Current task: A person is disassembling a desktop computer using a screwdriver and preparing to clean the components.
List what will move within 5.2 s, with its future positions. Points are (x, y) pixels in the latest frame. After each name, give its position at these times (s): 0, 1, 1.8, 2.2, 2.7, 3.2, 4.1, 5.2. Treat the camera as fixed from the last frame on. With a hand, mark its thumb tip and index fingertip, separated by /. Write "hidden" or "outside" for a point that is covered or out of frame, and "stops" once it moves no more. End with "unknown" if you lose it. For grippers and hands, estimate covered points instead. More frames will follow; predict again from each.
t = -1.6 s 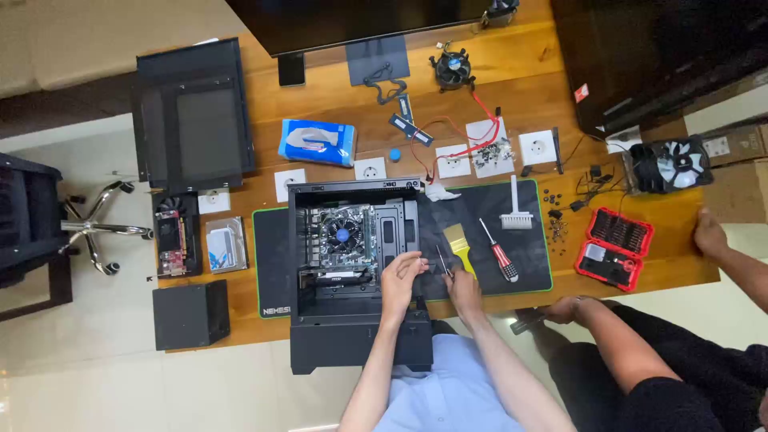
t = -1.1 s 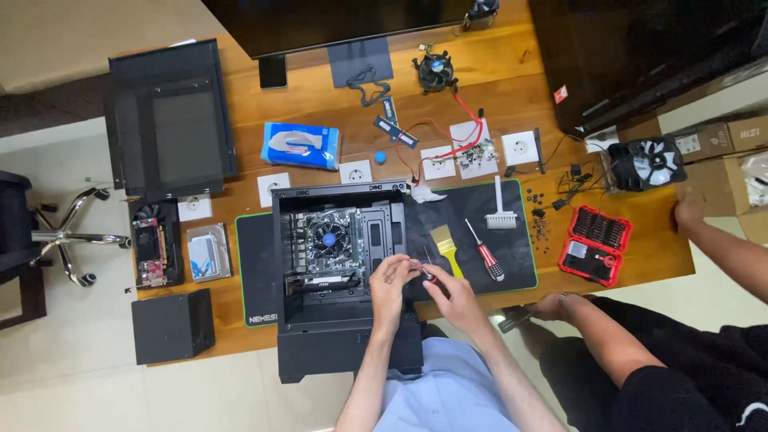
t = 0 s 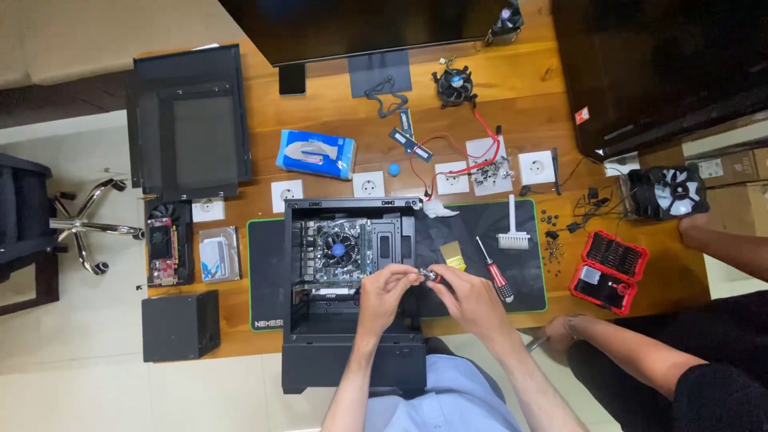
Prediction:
red and black bit screwdriver: (432, 276) (433, 265) (434, 283) (425, 298) (399, 297) (340, 301) (258, 287) (256, 297)
left hand: (417, 277)/(418, 270) (419, 257)/(427, 254) (423, 264)/(428, 266) (408, 278)/(410, 274) (384, 289)/(386, 282) (259, 313)/(277, 297) (290, 299)/(292, 288) (263, 300)/(266, 287)
right hand: (432, 285)/(429, 269) (438, 272)/(430, 261) (439, 285)/(432, 300) (421, 289)/(417, 306) (408, 304)/(402, 297) (359, 291)/(351, 294) (248, 293)/(257, 288) (247, 301)/(248, 298)

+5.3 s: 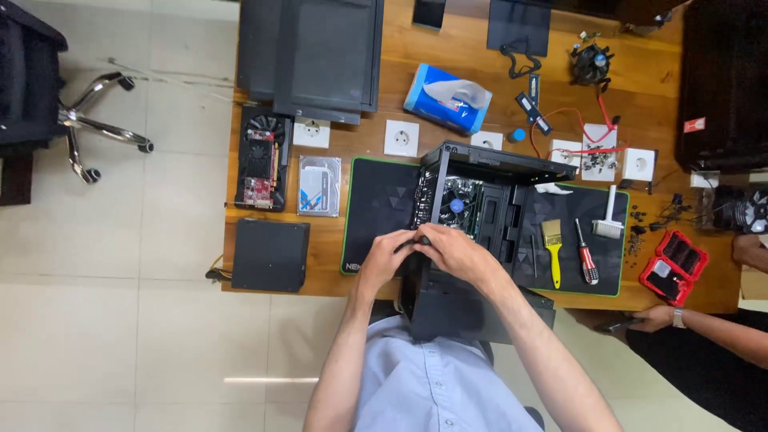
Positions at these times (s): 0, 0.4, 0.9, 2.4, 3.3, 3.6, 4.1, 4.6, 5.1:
red and black bit screwdriver: (420, 240) (428, 235) hidden (431, 235) (434, 234) (436, 234) (453, 223) (437, 229) hidden
left hand: (419, 244)/(426, 235) (417, 242)/(422, 236) (419, 249)/(421, 243) (423, 243)/(421, 234) (423, 245)/(418, 239) (398, 229)/(411, 224) (411, 245)/(410, 234) (414, 248)/(412, 240) (416, 249)/(418, 244)
right hand: (419, 245)/(417, 240) (419, 244)/(428, 235) (421, 248)/(420, 248) (424, 242)/(427, 233) (423, 247)/(420, 241) (443, 227)/(433, 219) (475, 209)/(465, 204) (431, 236)/(430, 225) (421, 243)/(416, 228)

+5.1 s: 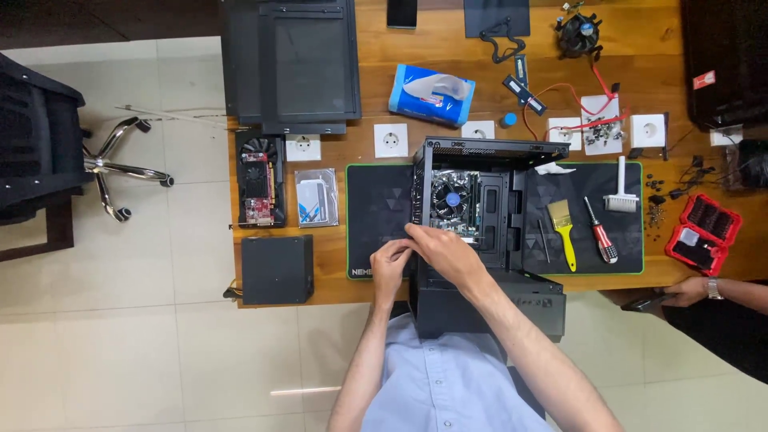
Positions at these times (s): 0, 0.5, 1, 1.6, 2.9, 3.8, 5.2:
right hand: (410, 241)/(403, 227) (412, 240)/(406, 227) (414, 242)/(408, 227) (411, 248)/(407, 242) (415, 245)/(410, 247) (411, 252)/(407, 243) (419, 247)/(402, 244)

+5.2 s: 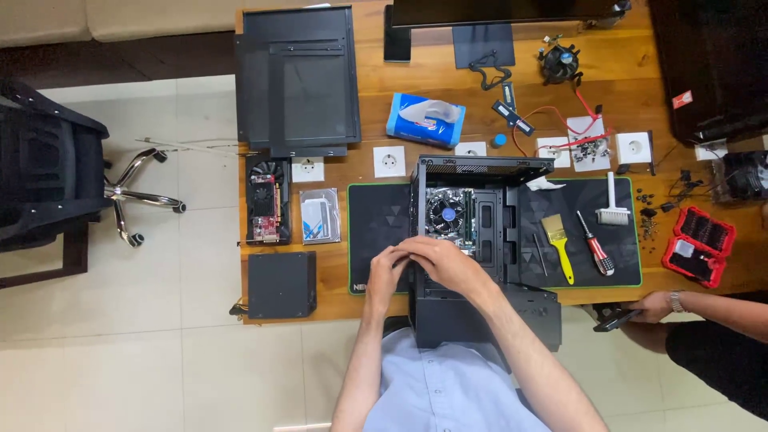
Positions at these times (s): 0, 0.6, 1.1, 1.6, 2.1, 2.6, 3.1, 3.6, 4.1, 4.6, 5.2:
red and black bit screwdriver: hidden (450, 246) (449, 281) (486, 289) (579, 285) (673, 253) (647, 238) (661, 244) (658, 251) (577, 254) (497, 269)
left hand: (410, 258)/(413, 254) (402, 256)/(403, 254) (415, 273)/(418, 271) (449, 284)/(450, 283) (543, 275)/(545, 277) (601, 279)/(599, 277) (601, 267)/(595, 268) (596, 265)/(593, 270) (605, 260)/(623, 225) (556, 282)/(557, 275) (466, 292)/(466, 289)
right hand: (412, 255)/(396, 253) (459, 229)/(453, 217) (433, 283)/(426, 277) (464, 288)/(461, 280) (564, 277)/(561, 272) (662, 242)/(662, 242) (641, 232)/(638, 231) (652, 232)/(653, 237) (665, 240)/(654, 244) (593, 235)/(588, 232) (496, 262)/(489, 261)

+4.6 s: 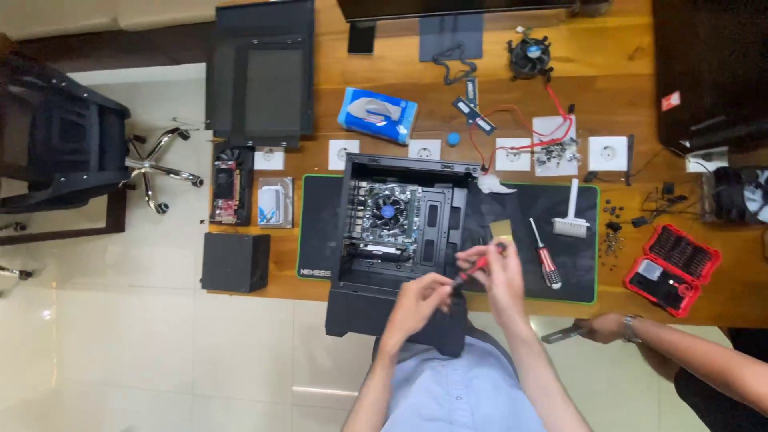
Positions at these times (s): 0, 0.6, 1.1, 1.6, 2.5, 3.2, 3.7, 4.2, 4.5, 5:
black desktop computer case: (402, 250) (402, 250) (402, 250) (402, 250) (402, 250) (398, 251) (396, 251) (392, 261) (377, 259) (348, 253)
red and black bit screwdriver: (475, 265) (399, 271) (378, 269) (375, 270) (361, 258) (350, 246) (334, 250) (356, 261) (366, 263) (400, 251)
left hand: (449, 291)/(454, 283) (357, 290)/(359, 287) (322, 253)/(328, 249) (338, 252)/(340, 247) (346, 258)/(347, 255) (332, 258)/(339, 261) (332, 267)/(339, 269) (344, 283)/(346, 285) (340, 288)/(343, 290) (350, 286)/(351, 289)
right hand: (493, 247)/(490, 244) (397, 264)/(395, 262) (373, 264)/(370, 262) (370, 267)/(369, 262) (355, 268)/(353, 264) (337, 250)/(346, 241) (322, 250)/(326, 261) (348, 262)/(356, 280) (354, 263)/(365, 285) (384, 256)/(384, 275)

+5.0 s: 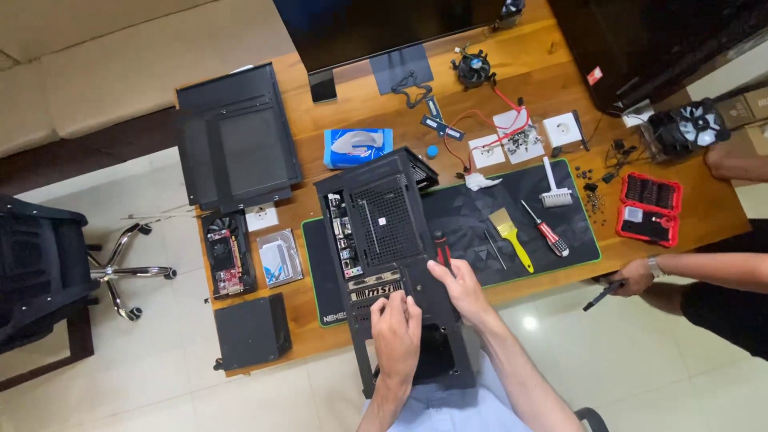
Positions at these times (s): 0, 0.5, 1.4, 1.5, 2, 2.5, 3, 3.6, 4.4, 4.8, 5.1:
black desktop computer case: (394, 271) (413, 254) (419, 252) stops
red and black bit screwdriver: (443, 253) (463, 235) (475, 238) (482, 235) (456, 251) (461, 253) (458, 275) (474, 264) (475, 252) (460, 235) (459, 235)
left hand: (409, 300)/(410, 303) (437, 273)/(439, 285) (450, 276)/(442, 270) (448, 277)/(442, 271) (457, 280)/(444, 270) (455, 294)/(447, 270) (445, 297)/(443, 278) (454, 275)/(436, 248) (456, 292)/(440, 238) stops
right hand: (429, 262)/(436, 280) (452, 244)/(445, 253) (460, 246)/(459, 242) (463, 245)/(466, 241) (451, 259)/(452, 257) (458, 268)/(443, 244) (467, 288)/(443, 237) (479, 273)/(457, 235) (472, 268)/(456, 239) (457, 260)/(470, 239) (457, 263)/(473, 240)

